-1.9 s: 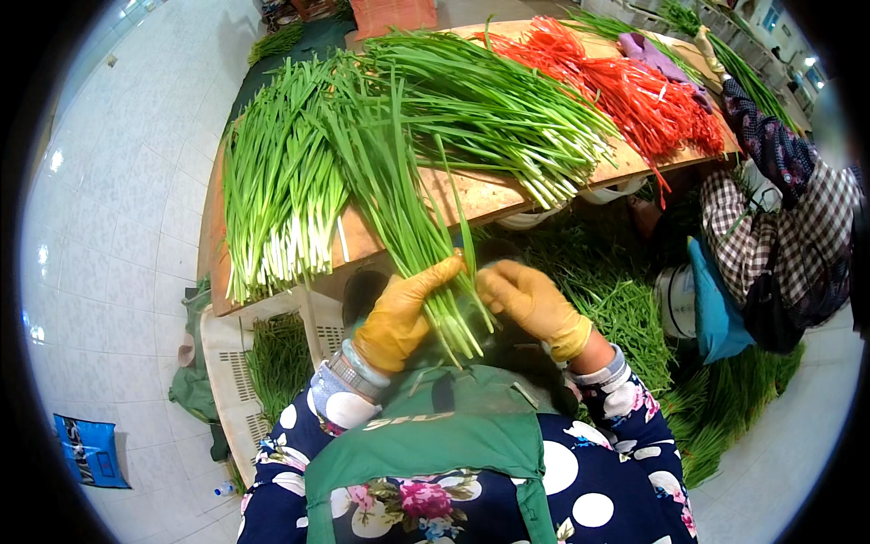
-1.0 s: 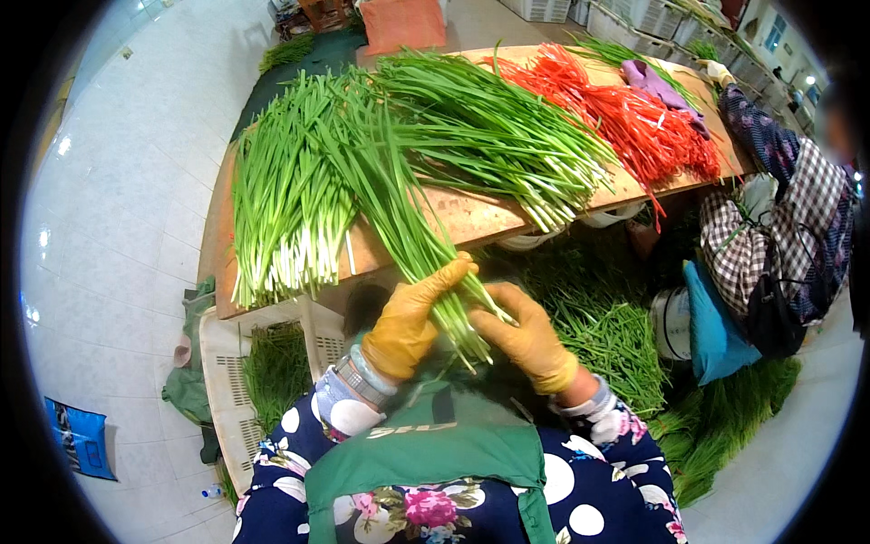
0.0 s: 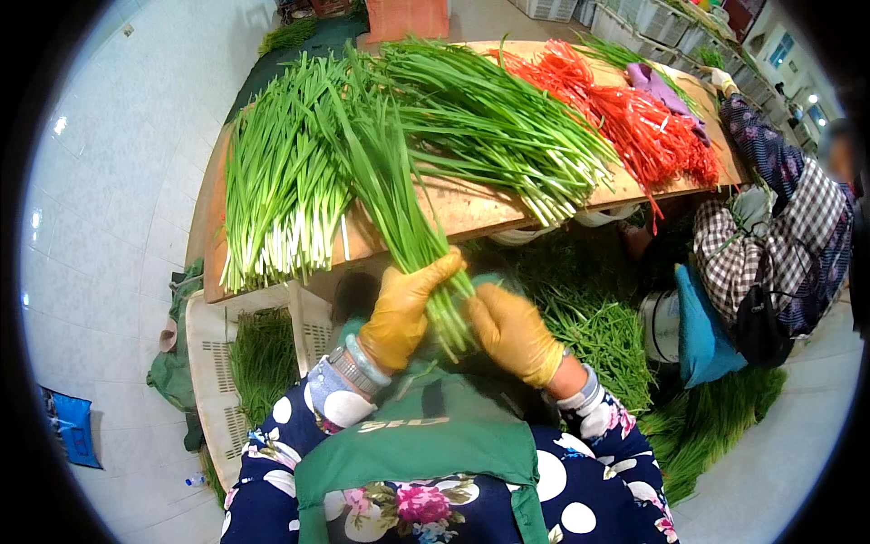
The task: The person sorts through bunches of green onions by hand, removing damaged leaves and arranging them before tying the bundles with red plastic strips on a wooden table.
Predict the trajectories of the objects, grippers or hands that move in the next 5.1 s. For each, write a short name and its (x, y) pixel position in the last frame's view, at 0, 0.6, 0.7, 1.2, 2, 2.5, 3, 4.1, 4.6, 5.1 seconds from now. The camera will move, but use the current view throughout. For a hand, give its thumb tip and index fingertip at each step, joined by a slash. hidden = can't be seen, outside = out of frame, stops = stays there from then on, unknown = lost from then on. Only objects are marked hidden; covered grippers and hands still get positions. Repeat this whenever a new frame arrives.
handful of green onions: (394, 211) (403, 219) (400, 224) (403, 215) (394, 216) (397, 204) (369, 194) (369, 208) (374, 205) (387, 206)
left hand: (450, 260)/(452, 255) (443, 266)/(461, 252) (436, 269)/(456, 252) (429, 271)/(449, 255) (424, 251)/(453, 245) (431, 265)/(449, 249) (399, 251)/(435, 245) (423, 268)/(434, 263) (440, 265)/(442, 250) (442, 263)/(447, 249)
right hand: (473, 310)/(476, 309) (588, 330)/(593, 316) (550, 321)/(551, 305) (432, 323)/(444, 315) (508, 355)/(513, 359) (448, 279)/(458, 273) (634, 350)/(637, 339) (477, 301)/(480, 311) (521, 320)/(528, 331) (466, 290)/(480, 283)

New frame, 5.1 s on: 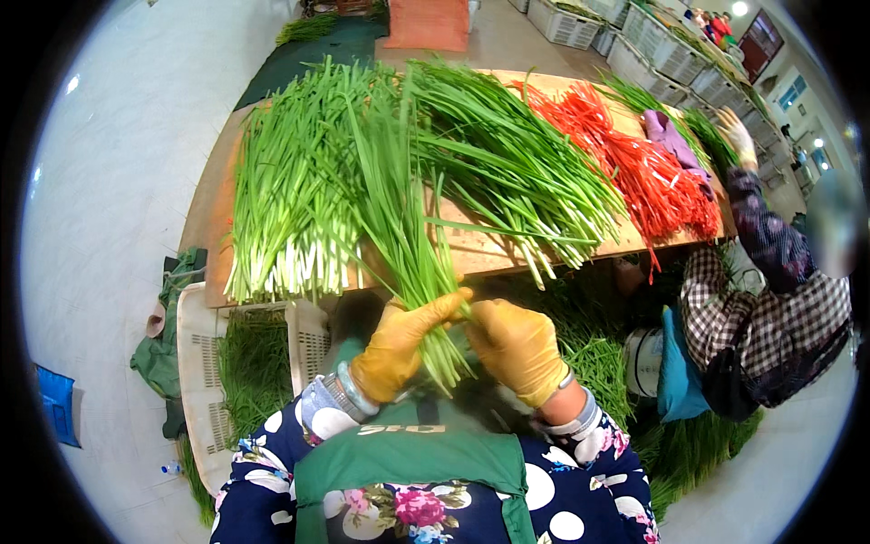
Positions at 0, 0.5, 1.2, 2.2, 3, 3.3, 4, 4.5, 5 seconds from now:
handful of green onions: (402, 238) (396, 233) (365, 231) (423, 249) (425, 253) (425, 247) (406, 234) (368, 231) (404, 239)
left hand: (452, 302)/(456, 286) (460, 309)/(463, 290) (423, 285)/(437, 278) (470, 303)/(472, 295) (468, 310)/(479, 299) (448, 302)/(473, 293) (445, 291)/(462, 287) (411, 288)/(445, 246) (446, 297)/(459, 279)
right hand: (471, 327)/(484, 322) (520, 352)/(526, 361) (510, 299)/(523, 305) (542, 361)/(555, 360) (534, 345)/(535, 352) (594, 385)/(609, 384) (498, 334)/(518, 343) (549, 261)/(562, 261) (548, 261)/(556, 263)

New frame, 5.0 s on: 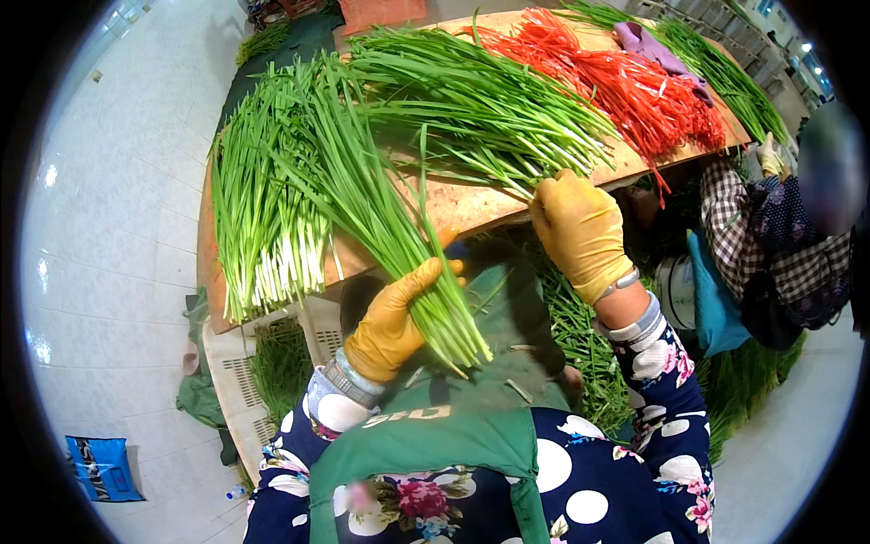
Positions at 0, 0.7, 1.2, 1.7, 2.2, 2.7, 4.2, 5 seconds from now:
handful of green onions: (374, 218) (388, 227) (385, 221) (375, 216) (309, 184) (358, 215) (377, 214) (359, 224)
pile of untrimmed green onions: (483, 109) (483, 109) (483, 109) (483, 109) (470, 87) (476, 101) stops
left hand: (429, 267)/(446, 245) (445, 289)/(457, 256) (451, 285)/(452, 258) (420, 271)/(455, 245) (355, 224)/(384, 194) (424, 274)/(442, 256) (431, 292)/(442, 265) (417, 270)/(432, 255)
right hand: (538, 204)/(547, 204) (484, 331)/(501, 330) (484, 304)/(483, 308) (581, 275)/(591, 266) (569, 150)/(580, 151) (500, 312)/(487, 324) (500, 281)/(506, 277) (532, 247)/(535, 237)

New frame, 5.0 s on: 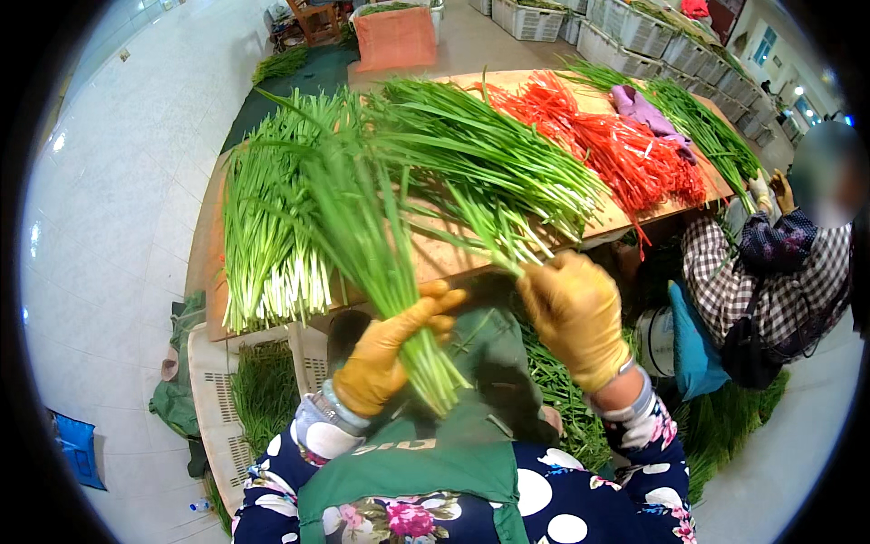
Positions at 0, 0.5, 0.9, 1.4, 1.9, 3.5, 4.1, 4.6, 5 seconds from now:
handful of green onions: (374, 252) (390, 254) (394, 256) (394, 257) (387, 252) (411, 264) (410, 264) (381, 255) (418, 260)
left hand: (423, 300)/(437, 288) (449, 309)/(456, 301) (432, 304)/(459, 287) (453, 307)/(460, 297) (451, 307)/(453, 300) (467, 315)/(468, 303) (450, 316)/(463, 291) (429, 305)/(443, 278) (471, 318)/(477, 302)
right hand: (528, 288)/(531, 280) (498, 348)/(494, 358) (547, 305)/(567, 302) (498, 359)/(512, 356) (536, 357)/(535, 367) (587, 362)/(599, 371) (466, 365)/(482, 367) (531, 267)/(535, 257) (504, 352)/(500, 359)

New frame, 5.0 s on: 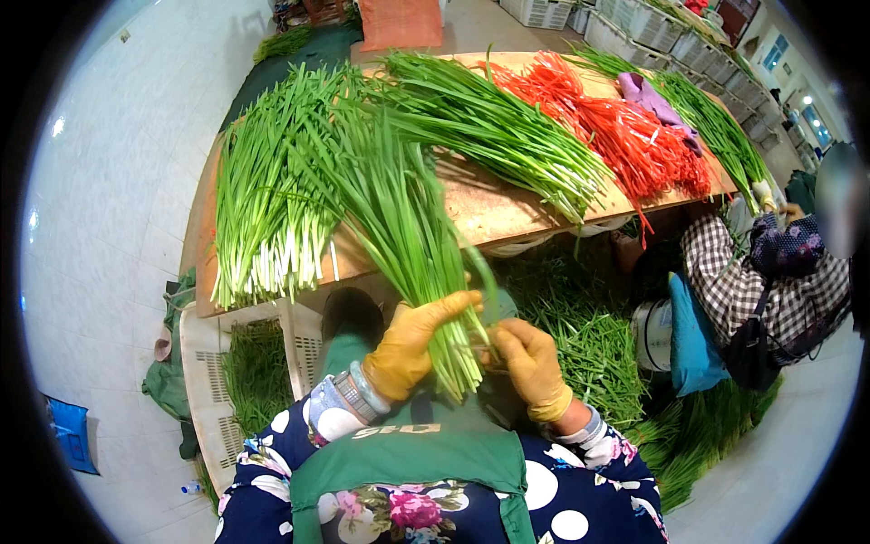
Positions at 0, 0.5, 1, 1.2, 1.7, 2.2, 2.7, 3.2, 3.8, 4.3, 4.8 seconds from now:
handful of green onions: (408, 238) (403, 244) (395, 251) (411, 243) (387, 241) (465, 163) outside (361, 57) (279, 185) hidden hidden
left hand: (461, 300)/(469, 284) (450, 293)/(458, 275) (439, 292)/(455, 269) (444, 287)/(462, 266) (424, 303)/(442, 280) (477, 371)/(479, 328) (468, 200)/(479, 166) (388, 144)/(409, 142) (278, 202)/(239, 157) (305, 217)/(260, 167) (318, 203)/(264, 159)
right hand: (496, 337)/(492, 345) (562, 342)/(567, 337) (484, 353)/(479, 355) (477, 357)/(477, 365) (586, 350)/(597, 320) (506, 370)/(432, 268) (419, 67)/(411, 40) (347, 9)/(338, 23) (271, 130)/(289, 143) (352, 179)/(367, 181) (297, 234)/(313, 228)

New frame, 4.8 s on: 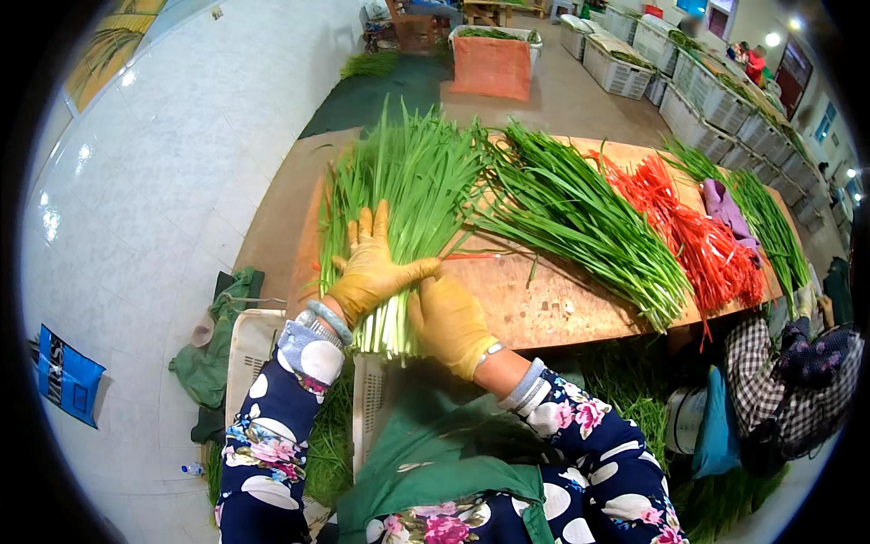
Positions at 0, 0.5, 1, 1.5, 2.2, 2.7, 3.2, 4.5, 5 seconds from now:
bundle of trimmed green onions: (401, 224) (401, 224) (401, 224) (401, 224) (401, 224) (391, 237) (389, 238) (424, 232) (424, 232)
pile of untrimmed green onions: (587, 218) (587, 218) (587, 218) (587, 218) (587, 218) (587, 218) (587, 218) (603, 224) (610, 231)
red plastic strip: (465, 256) (465, 256) (477, 252) (482, 248) (474, 253) (447, 247) (381, 240) (495, 258) (495, 258)
left hand: (435, 268)/(377, 205) (433, 272)/(380, 206) (437, 255)/(384, 203) (309, 269)/(314, 251) (324, 262)/(322, 256) (337, 243)/(336, 241) (378, 240)/(375, 236) (367, 273)/(372, 249) (582, 354)/(596, 358)
right hand: (411, 296)/(426, 291) (535, 235)/(538, 235) (513, 255)/(504, 244) (504, 255)/(501, 249) (502, 254)/(503, 251) (455, 238)/(455, 247) (393, 240)/(394, 243) (649, 306)/(659, 308) (576, 392)/(579, 388)

